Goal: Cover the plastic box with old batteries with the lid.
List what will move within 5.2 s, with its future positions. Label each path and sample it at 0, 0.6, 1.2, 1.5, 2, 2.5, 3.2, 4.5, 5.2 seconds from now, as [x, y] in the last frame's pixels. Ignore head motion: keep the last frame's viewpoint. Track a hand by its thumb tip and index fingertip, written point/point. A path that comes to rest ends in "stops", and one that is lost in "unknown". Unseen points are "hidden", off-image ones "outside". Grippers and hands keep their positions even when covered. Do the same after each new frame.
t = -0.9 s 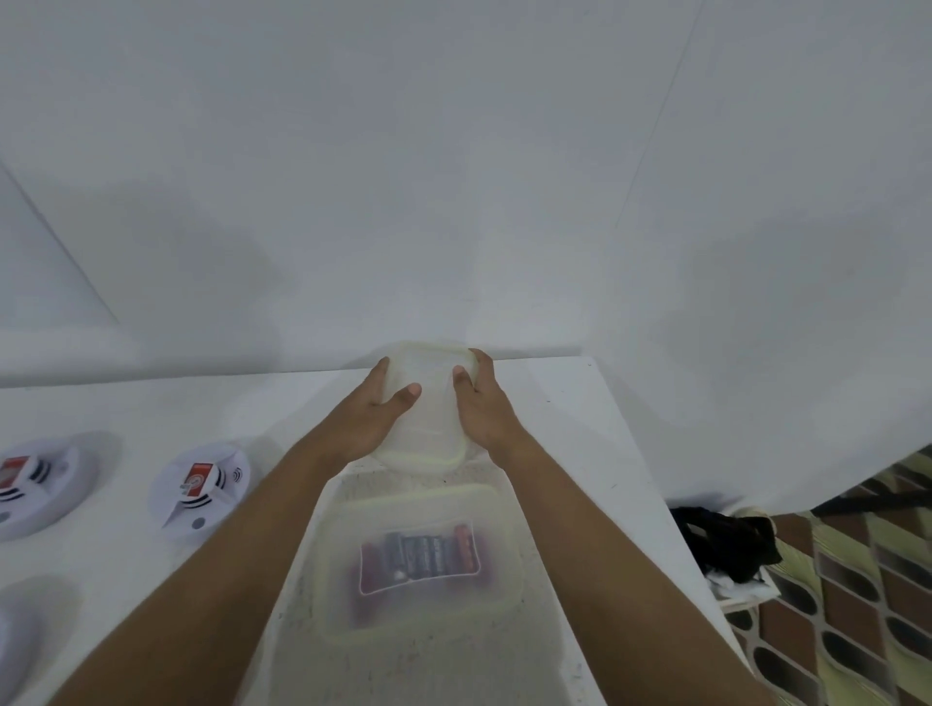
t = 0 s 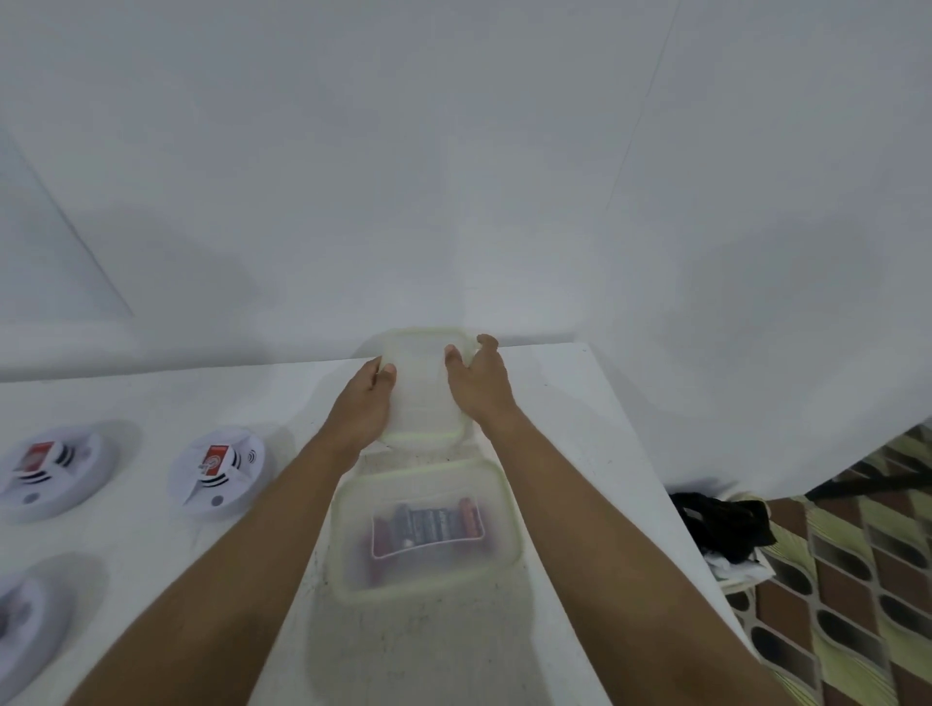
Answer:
small translucent plastic box with lid: [424, 387] [405, 403] [403, 404] [403, 405] [402, 405] [406, 403] [413, 402] [427, 406] [413, 409]
left hand: [388, 363]/[404, 360] [368, 365]/[335, 335] [380, 369]/[354, 346] [381, 368]/[354, 347] [378, 366]/[353, 349] [375, 372]/[349, 369] [413, 378]/[374, 348] [394, 398]/[339, 376] [358, 414]/[323, 404]
right hand: [448, 347]/[479, 336] [420, 359]/[407, 357] [422, 358]/[407, 354] [393, 381]/[403, 350] [401, 379]/[402, 351] [420, 378]/[450, 342] [435, 357]/[445, 343] [475, 408]/[489, 380] [480, 419]/[496, 404]

